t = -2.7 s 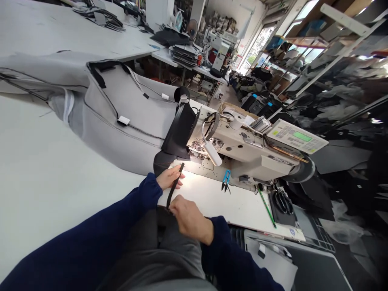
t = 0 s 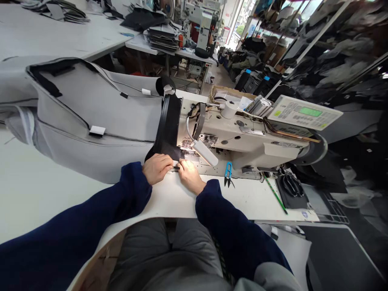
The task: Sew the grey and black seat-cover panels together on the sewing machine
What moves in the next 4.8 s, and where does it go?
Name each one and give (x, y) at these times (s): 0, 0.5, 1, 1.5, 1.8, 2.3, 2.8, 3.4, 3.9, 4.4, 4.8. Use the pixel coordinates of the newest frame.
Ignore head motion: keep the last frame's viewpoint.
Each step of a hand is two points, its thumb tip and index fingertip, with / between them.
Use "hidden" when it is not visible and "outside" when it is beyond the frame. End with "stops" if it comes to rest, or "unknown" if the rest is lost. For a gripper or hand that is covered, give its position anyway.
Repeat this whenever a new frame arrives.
grey and black seat cover: (104, 117) (108, 116) (110, 117) (107, 117) (107, 117) (111, 117) (107, 118) (107, 115) (103, 115) (106, 115) (62, 137)
left hand: (171, 165)/(171, 168) (169, 159)/(172, 159) (169, 156)/(171, 158) (177, 152)/(177, 151) (177, 151)/(177, 147) (175, 162)/(182, 156) (172, 160)/(178, 157) (173, 154)/(179, 152) (174, 155)/(180, 152) (150, 135)/(149, 129) (108, 163)/(111, 153)
right hand: (180, 170)/(176, 167) (179, 170)/(176, 167) (174, 173)/(175, 166) (171, 176)/(174, 167) (171, 176)/(175, 167) (172, 175)/(175, 167) (179, 170)/(179, 170) (179, 169)/(178, 168) (179, 170)/(177, 167) (178, 169)/(177, 167) (197, 169)/(192, 169)

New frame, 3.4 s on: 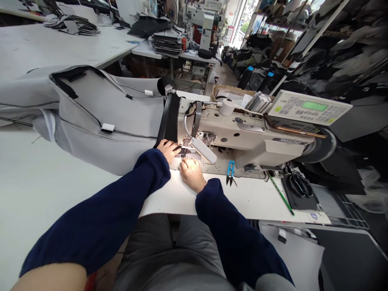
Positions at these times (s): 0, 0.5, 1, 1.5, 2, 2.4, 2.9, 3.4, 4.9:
grey and black seat cover: (113, 116) (110, 117) (113, 117) (73, 138) (24, 162) (3, 178) outside outside outside
left hand: (175, 153)/(181, 151) (176, 154)/(182, 151) (153, 134)/(153, 130) (114, 162)/(117, 153) (94, 180)/(92, 188) unknown
right hand: (180, 167)/(180, 166) (181, 168)/(179, 165) (180, 167)/(179, 165) (197, 167)/(193, 167) (191, 171)/(188, 172) (190, 171)/(187, 171) (170, 171)/(168, 165) (143, 157)/(148, 155) (147, 174)/(150, 162)

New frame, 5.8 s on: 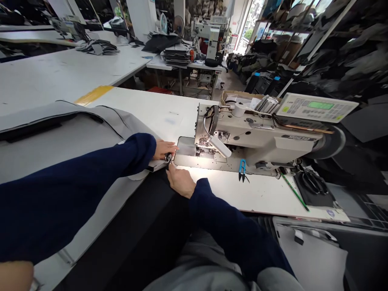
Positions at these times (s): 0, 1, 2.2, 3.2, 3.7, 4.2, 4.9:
grey and black seat cover: (76, 178) (108, 177) (101, 175) (95, 176) (98, 174) (101, 171) (101, 173)
left hand: (165, 158)/(173, 158) (187, 160)/(180, 159) (181, 164)/(178, 167) (179, 164)/(177, 165) (183, 167)/(180, 165) (190, 161)/(190, 160) (188, 162)/(186, 161)
right hand: (167, 173)/(170, 171) (191, 172)/(192, 166) (177, 170)/(177, 164) (180, 168)/(178, 168) (187, 166)/(184, 167) (200, 163)/(196, 163) (195, 173)/(192, 162)

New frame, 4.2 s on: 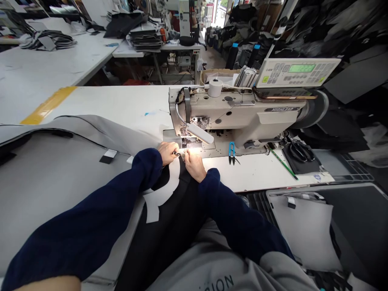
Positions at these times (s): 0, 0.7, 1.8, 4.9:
grey and black seat cover: (70, 186) (72, 187) (72, 185) (95, 177)
left hand: (176, 154)/(176, 153) (174, 155)/(173, 154) (174, 151)/(175, 148) (188, 148)/(185, 144)
right hand: (186, 154)/(183, 155) (183, 165)/(178, 154) (181, 160)/(176, 153) (191, 150)/(188, 147)

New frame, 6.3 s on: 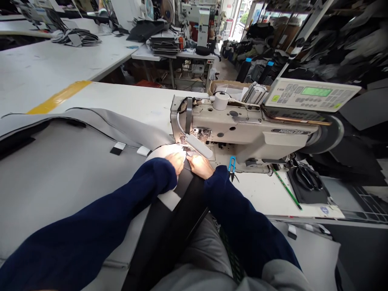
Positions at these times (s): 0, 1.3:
grey and black seat cover: (82, 176) (94, 155)
left hand: (182, 170)/(180, 167) (183, 158)/(183, 159)

